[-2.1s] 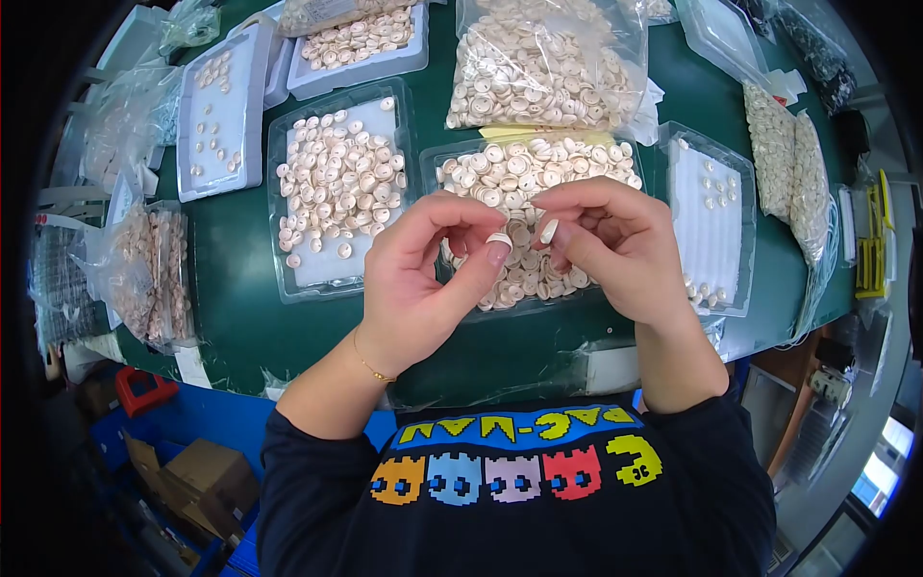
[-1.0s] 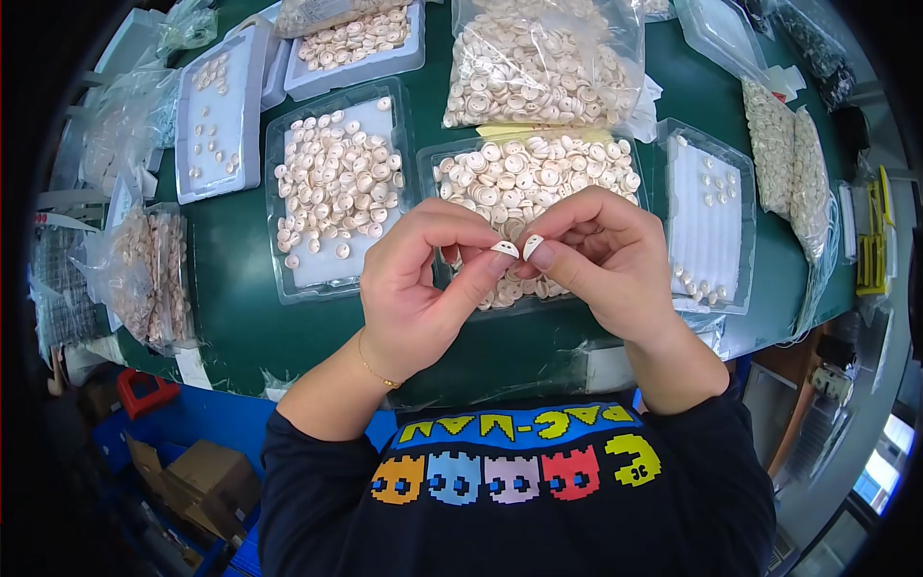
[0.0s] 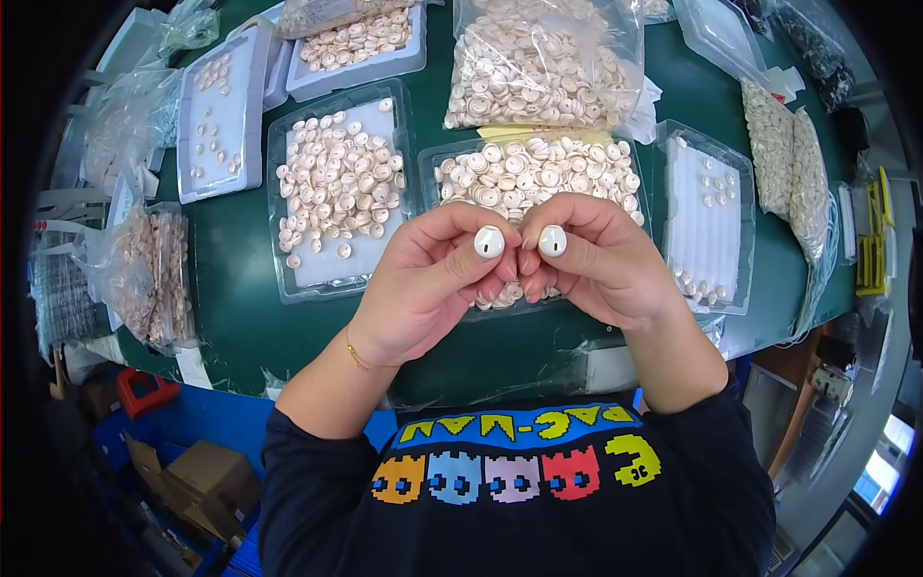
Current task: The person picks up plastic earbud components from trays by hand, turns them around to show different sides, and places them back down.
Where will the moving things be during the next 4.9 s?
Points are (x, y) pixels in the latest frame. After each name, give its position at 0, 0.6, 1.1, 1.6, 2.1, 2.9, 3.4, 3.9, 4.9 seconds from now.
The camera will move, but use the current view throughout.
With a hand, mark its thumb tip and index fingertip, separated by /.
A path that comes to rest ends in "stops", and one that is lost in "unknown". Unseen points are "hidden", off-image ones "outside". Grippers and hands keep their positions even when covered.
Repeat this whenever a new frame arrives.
white earbud shell: (489, 242) (399, 198) hidden hidden hidden hidden hidden hidden hidden
white earbud shell: hidden hidden hidden (490, 218) (508, 255) (493, 243) (493, 240) (493, 234) hidden
white earbud shell: hidden hidden hidden (535, 216) (543, 246) (553, 249) (553, 244) (561, 236) hidden
left hand: (487, 240)/(512, 236) (403, 175)/(425, 150) (461, 207)/(463, 197) (491, 224)/(494, 205) (503, 268)/(503, 242) (490, 242)/(513, 241) (488, 239)/(514, 238) (493, 231)/(513, 228) (457, 190)/(460, 177)
right hand: (552, 235)/(531, 242) (552, 210)/(536, 198) (532, 234)/(525, 225) (541, 228)/(537, 210) (547, 257)/(547, 228) (550, 246)/(543, 224) (552, 243)/(545, 221) (563, 234)/(546, 216) (566, 214)/(561, 207)

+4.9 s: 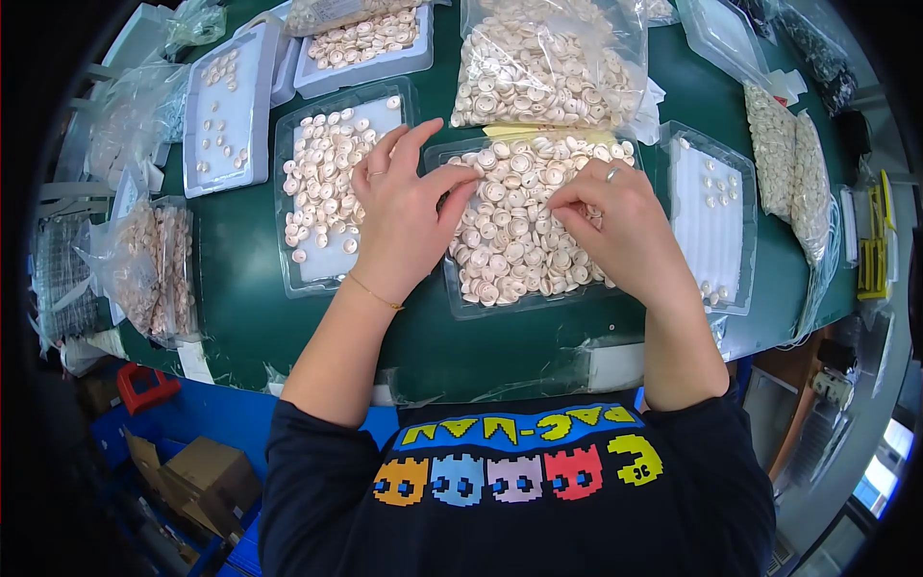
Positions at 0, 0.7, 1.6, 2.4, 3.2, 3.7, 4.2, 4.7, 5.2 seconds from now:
white earbud shell: hidden (493, 205) (514, 249) (514, 250) (498, 236) (509, 240) hidden hidden hidden
white earbud shell: hidden (543, 217) (540, 245) (541, 245) (556, 242) hidden hidden hidden hidden
left hand: (462, 189)/(465, 175) (485, 218)/(491, 209) (510, 263)/(506, 209) (506, 255)/(499, 243) (496, 236)/(512, 243) (506, 238)/(532, 218) (454, 183)/(461, 165) (459, 196)/(471, 165) (456, 191)/(471, 161)
right hand: (569, 213)/(565, 207) (551, 221)/(546, 214) (542, 254)/(546, 229) (546, 248)/(549, 225) (557, 236)/(549, 215) (558, 222)/(545, 209) (499, 285)/(482, 251) (520, 226)/(514, 215) (574, 181)/(572, 157)

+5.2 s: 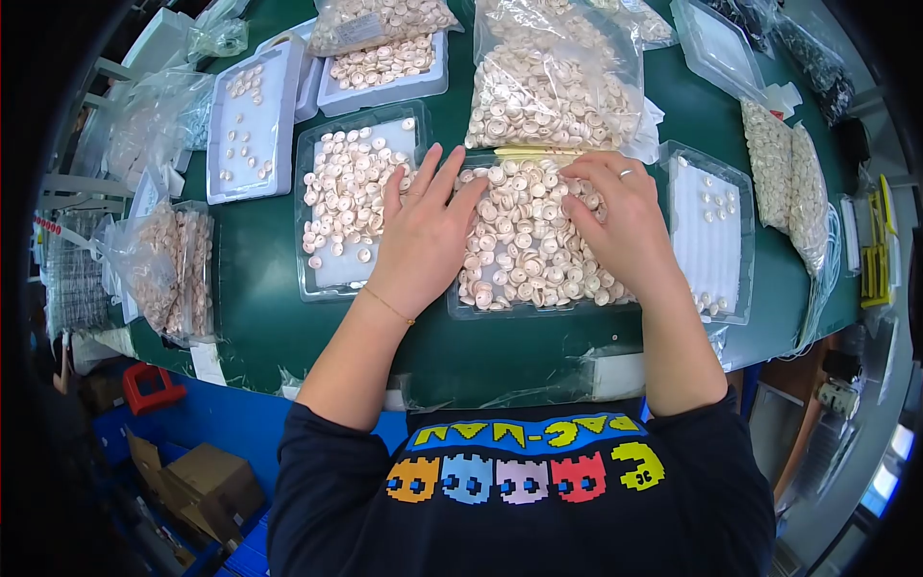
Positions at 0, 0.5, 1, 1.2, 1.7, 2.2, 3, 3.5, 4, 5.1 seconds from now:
white earbud shell: hidden hidden (517, 237) (517, 233) (509, 226) (500, 219) (516, 250) (520, 253) (505, 244) (508, 256)
white earbud shell: hidden hidden (562, 219) (562, 217) (567, 210) (571, 203) (543, 252) (542, 251) (556, 251) hidden
left hand: (467, 212)/(482, 183) (496, 248)/(509, 216) (510, 243)/(526, 223) (511, 236)/(523, 222) (502, 233)/(514, 219) (499, 221)/(515, 209) (511, 264)/(514, 244) (515, 261)/(516, 242) (505, 242)/(524, 246) (507, 253)/(525, 252)
right hand: (579, 203)/(577, 180) (575, 227)/(569, 193) (558, 228)/(543, 209) (559, 223)/(546, 205) (560, 213)/(545, 192) (574, 210)/(550, 187) (546, 259)/(542, 239) (549, 255)/(543, 233) (554, 246)/(545, 231) unknown

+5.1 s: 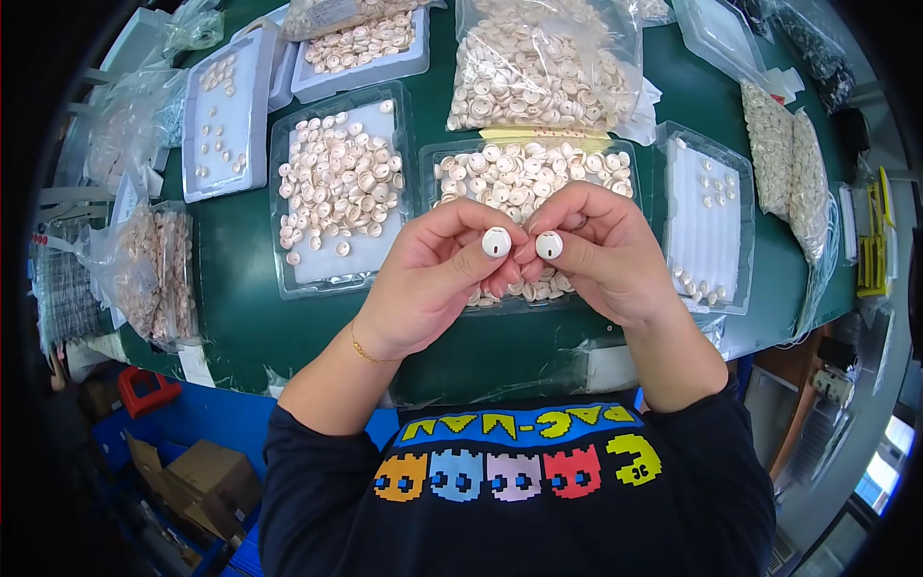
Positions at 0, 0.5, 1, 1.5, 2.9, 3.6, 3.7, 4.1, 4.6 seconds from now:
white earbud shell: hidden hidden hidden hidden (493, 230) (507, 249) (507, 249) (495, 239) (494, 247)
white earbud shell: hidden hidden hidden (534, 214) (542, 232) (536, 246) (536, 248) (548, 248) (552, 250)
left hand: (495, 239)/(514, 238) (507, 252)/(535, 233) (400, 163)/(400, 144) (487, 247)/(482, 238) (494, 241)/(505, 212) (502, 260)/(497, 210) (503, 260)/(499, 219) (496, 241)/(507, 240) (495, 243)/(516, 246)

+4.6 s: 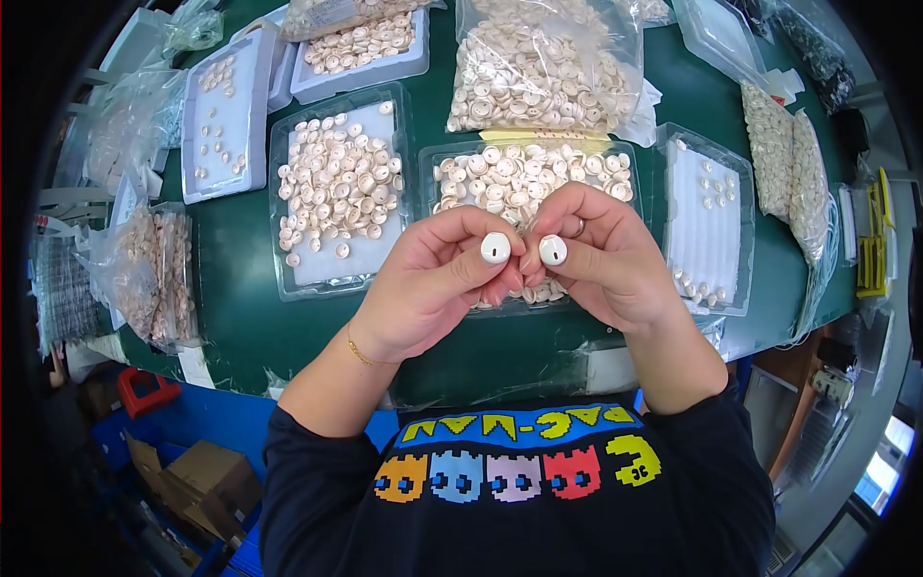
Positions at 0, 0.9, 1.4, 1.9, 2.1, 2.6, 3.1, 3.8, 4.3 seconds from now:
white earbud shell: (495, 248) (367, 181) hidden hidden hidden hidden hidden hidden hidden
white earbud shell: hidden hidden hidden (501, 228) (507, 239) (514, 247) (500, 240) stops
white earbud shell: hidden hidden (533, 217) (545, 223) (538, 239) (536, 244) (552, 239) stops
left hand: (495, 244)/(516, 247) (377, 157)/(393, 137) (479, 240)/(478, 229) (499, 237)/(501, 214) (503, 251)/(502, 227) (506, 257)/(501, 241) (501, 241)/(511, 235) (496, 238)/(516, 238) (494, 236)/(514, 239)
right hand: (552, 246)/(545, 224) (562, 205)/(554, 192) (547, 221)/(545, 211) (552, 230)/(538, 212) (549, 245)/(537, 215) (548, 251)/(539, 222) (551, 240)/(541, 216) (549, 234)/(543, 218) (555, 236)/(534, 220)

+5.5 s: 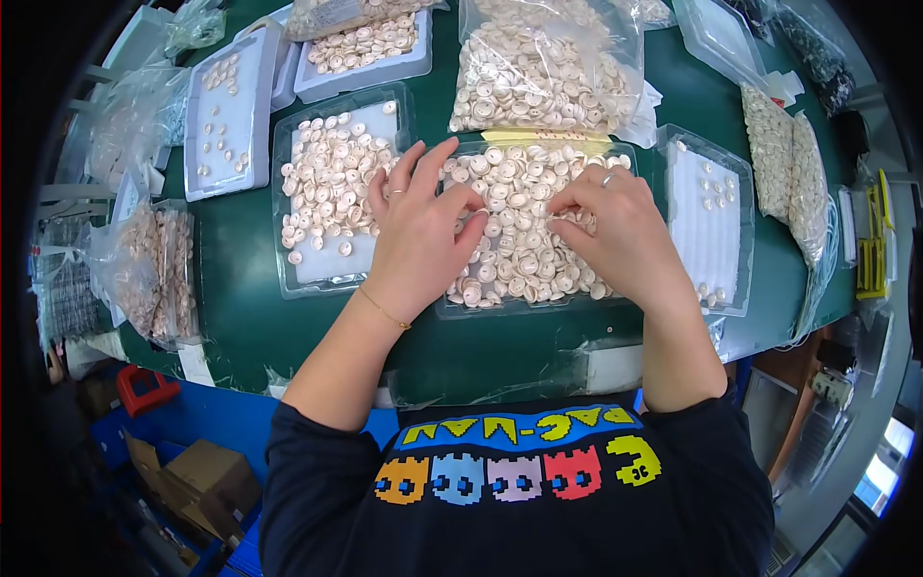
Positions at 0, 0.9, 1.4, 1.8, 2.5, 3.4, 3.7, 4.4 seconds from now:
white earbud shell: hidden (505, 248) (507, 252) (510, 246) (533, 291) (498, 246) (493, 250) (508, 264)
left hand: (473, 214)/(471, 206) (498, 258)/(498, 244) (499, 265)/(491, 248) (504, 260)/(494, 243) (506, 281)/(510, 284) (498, 241)/(502, 248) (492, 249)/(511, 249) (500, 254)/(528, 239)
right hand: (571, 220)/(570, 212) (545, 257)/(542, 236) (544, 258)/(544, 233) (543, 252)/(546, 225) (548, 249)/(551, 224) (548, 241)/(545, 222) (555, 245)/(542, 231) (540, 237)/(518, 238)

